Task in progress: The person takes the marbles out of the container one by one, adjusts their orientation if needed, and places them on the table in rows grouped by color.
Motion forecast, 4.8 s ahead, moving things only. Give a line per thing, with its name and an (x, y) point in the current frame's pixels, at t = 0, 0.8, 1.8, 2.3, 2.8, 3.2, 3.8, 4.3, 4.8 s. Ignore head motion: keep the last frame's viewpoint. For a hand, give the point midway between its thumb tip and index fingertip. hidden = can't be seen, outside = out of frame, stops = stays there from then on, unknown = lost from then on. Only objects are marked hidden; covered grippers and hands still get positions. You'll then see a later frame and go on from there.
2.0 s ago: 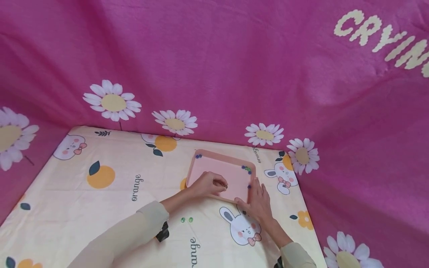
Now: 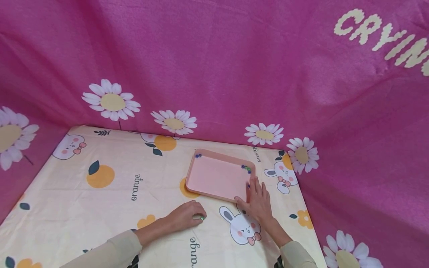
left hand: (208, 215) (208, 215) (231, 189) (242, 173) (246, 171) (246, 170) (248, 169) (247, 167) (248, 164)

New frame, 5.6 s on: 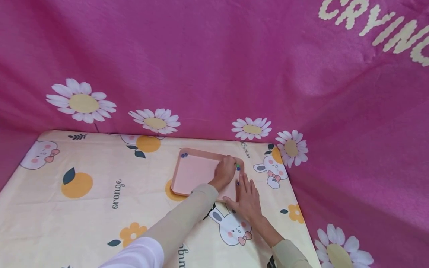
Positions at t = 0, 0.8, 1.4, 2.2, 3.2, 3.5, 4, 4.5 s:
green glass marble: (238, 165) (238, 166) (235, 168) (222, 176) (209, 212) (207, 215) (205, 218) (205, 219)
left hand: (238, 161) (243, 167) (237, 168) (226, 174) (213, 210) (212, 212) (211, 215) (210, 217)

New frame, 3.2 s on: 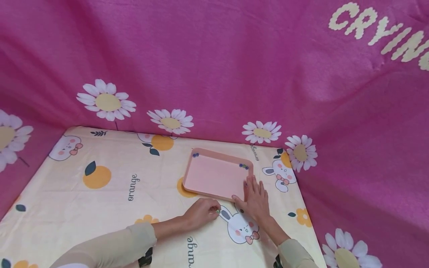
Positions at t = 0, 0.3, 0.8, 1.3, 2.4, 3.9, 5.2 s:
left hand: (223, 208) (221, 210) (220, 213) (219, 215) (240, 172) (247, 163) (252, 169)

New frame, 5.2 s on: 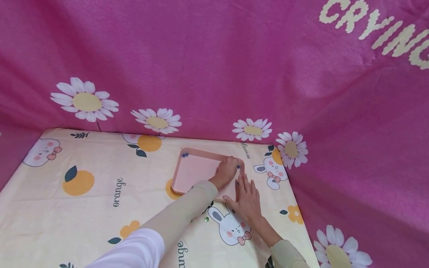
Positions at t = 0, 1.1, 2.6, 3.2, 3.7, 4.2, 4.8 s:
green glass marble: (237, 166) (228, 179) (222, 209) (219, 214) stops
left hand: (243, 168) (232, 177) (225, 208) (223, 212) (224, 210) (224, 181) (227, 165)

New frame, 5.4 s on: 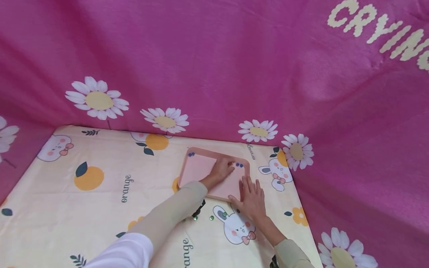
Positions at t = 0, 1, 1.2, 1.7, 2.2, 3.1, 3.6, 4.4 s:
blue glass marble: (237, 164) (237, 164) (238, 165) (238, 165) (236, 167) (218, 175) (216, 205) (212, 233)
left hand: (236, 162) (240, 163) (240, 162) (242, 162) (239, 166) (223, 175) (221, 203) (218, 229)

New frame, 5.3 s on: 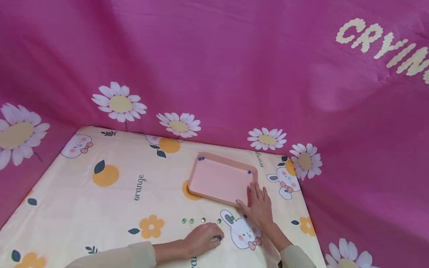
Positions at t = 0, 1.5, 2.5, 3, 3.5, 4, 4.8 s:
blue glass marble: hidden (250, 188) (247, 187) (235, 190) (220, 214) (210, 236) (208, 239)
left hand: (226, 235) (252, 185) (250, 185) (239, 189) (225, 213) (217, 234) (215, 237)

